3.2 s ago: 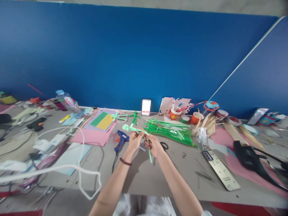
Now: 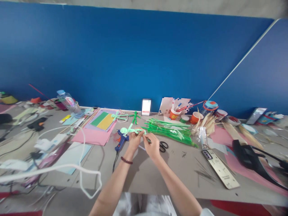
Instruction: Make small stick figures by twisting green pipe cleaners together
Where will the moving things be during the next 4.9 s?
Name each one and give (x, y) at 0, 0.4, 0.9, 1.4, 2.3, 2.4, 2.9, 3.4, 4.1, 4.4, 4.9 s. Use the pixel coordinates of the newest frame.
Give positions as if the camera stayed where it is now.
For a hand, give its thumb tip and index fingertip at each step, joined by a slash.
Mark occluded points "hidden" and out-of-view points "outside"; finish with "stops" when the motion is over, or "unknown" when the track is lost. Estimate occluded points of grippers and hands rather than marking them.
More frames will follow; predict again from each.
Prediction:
right hand: (145, 137)/(143, 139) (152, 132)/(149, 134) (146, 135)/(143, 138) (151, 134)/(149, 135) (151, 131)/(149, 133) (149, 132)/(148, 134) (145, 136)/(144, 139) (151, 134)/(148, 135) (144, 138)/(143, 140) (148, 137)/(145, 137) (149, 133)/(149, 135)

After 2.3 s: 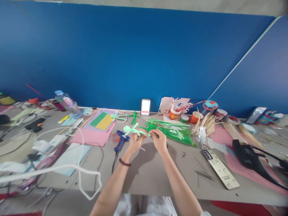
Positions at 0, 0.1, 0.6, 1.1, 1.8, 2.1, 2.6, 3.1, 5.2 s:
left hand: (147, 134)/(146, 135) (146, 133)/(146, 134) (144, 131)/(143, 132) (146, 133)/(144, 134) (142, 130)/(140, 133) (142, 131)/(141, 136) (145, 133)/(145, 134) (146, 133)/(146, 133) (146, 135)/(145, 136)
right hand: (151, 132)/(149, 134) (149, 132)/(147, 135) (145, 136)/(143, 140) (151, 135)/(147, 135) (144, 138)/(142, 141) (147, 137)/(145, 137) (149, 133)/(148, 136) stops

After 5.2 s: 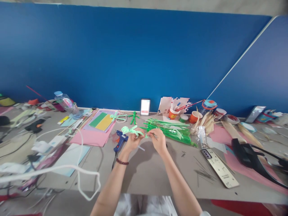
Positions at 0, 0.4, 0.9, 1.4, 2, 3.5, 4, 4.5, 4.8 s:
light green pipe cleaner stick figure: (134, 131) (130, 130) (135, 132) (137, 135) (137, 130) (137, 136) (136, 133) (137, 135) (140, 137)
right hand: (149, 133)/(148, 135) (143, 135)/(142, 139) (148, 136)/(144, 136) (147, 133)/(149, 136) (150, 131)/(150, 133) (148, 134)/(147, 136) (148, 132)/(148, 138) (144, 137)/(145, 142) (153, 131)/(152, 137)

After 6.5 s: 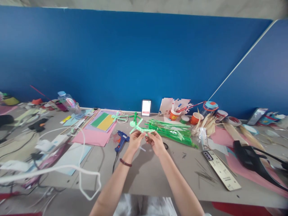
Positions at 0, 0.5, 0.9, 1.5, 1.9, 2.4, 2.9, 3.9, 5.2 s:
right hand: (148, 133)/(150, 134) (149, 133)/(150, 133) (146, 135)/(145, 136) (143, 138)/(141, 137) (149, 134)/(148, 136) stops

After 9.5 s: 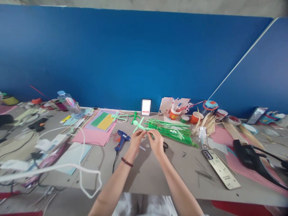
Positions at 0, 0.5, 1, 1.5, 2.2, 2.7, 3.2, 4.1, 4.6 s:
light green pipe cleaner stick figure: (142, 127) (142, 128) (138, 126) (137, 126) (138, 126) (136, 126) (140, 129) (149, 143) (149, 144)
left hand: (146, 132)/(145, 132) (147, 132)/(145, 133) (142, 129)/(141, 130) (141, 128)/(142, 128) (142, 129)/(143, 128) (142, 129)/(140, 131) (145, 130)/(145, 131) (152, 139)/(153, 137) (152, 137)/(152, 137)
right hand: (149, 133)/(146, 133) (147, 134)/(145, 134) (146, 134)/(147, 131) (148, 133)/(146, 133) (148, 132)/(147, 132) (149, 131)/(148, 131) (151, 130)/(150, 127) (151, 132)/(150, 131) (153, 130)/(152, 131)

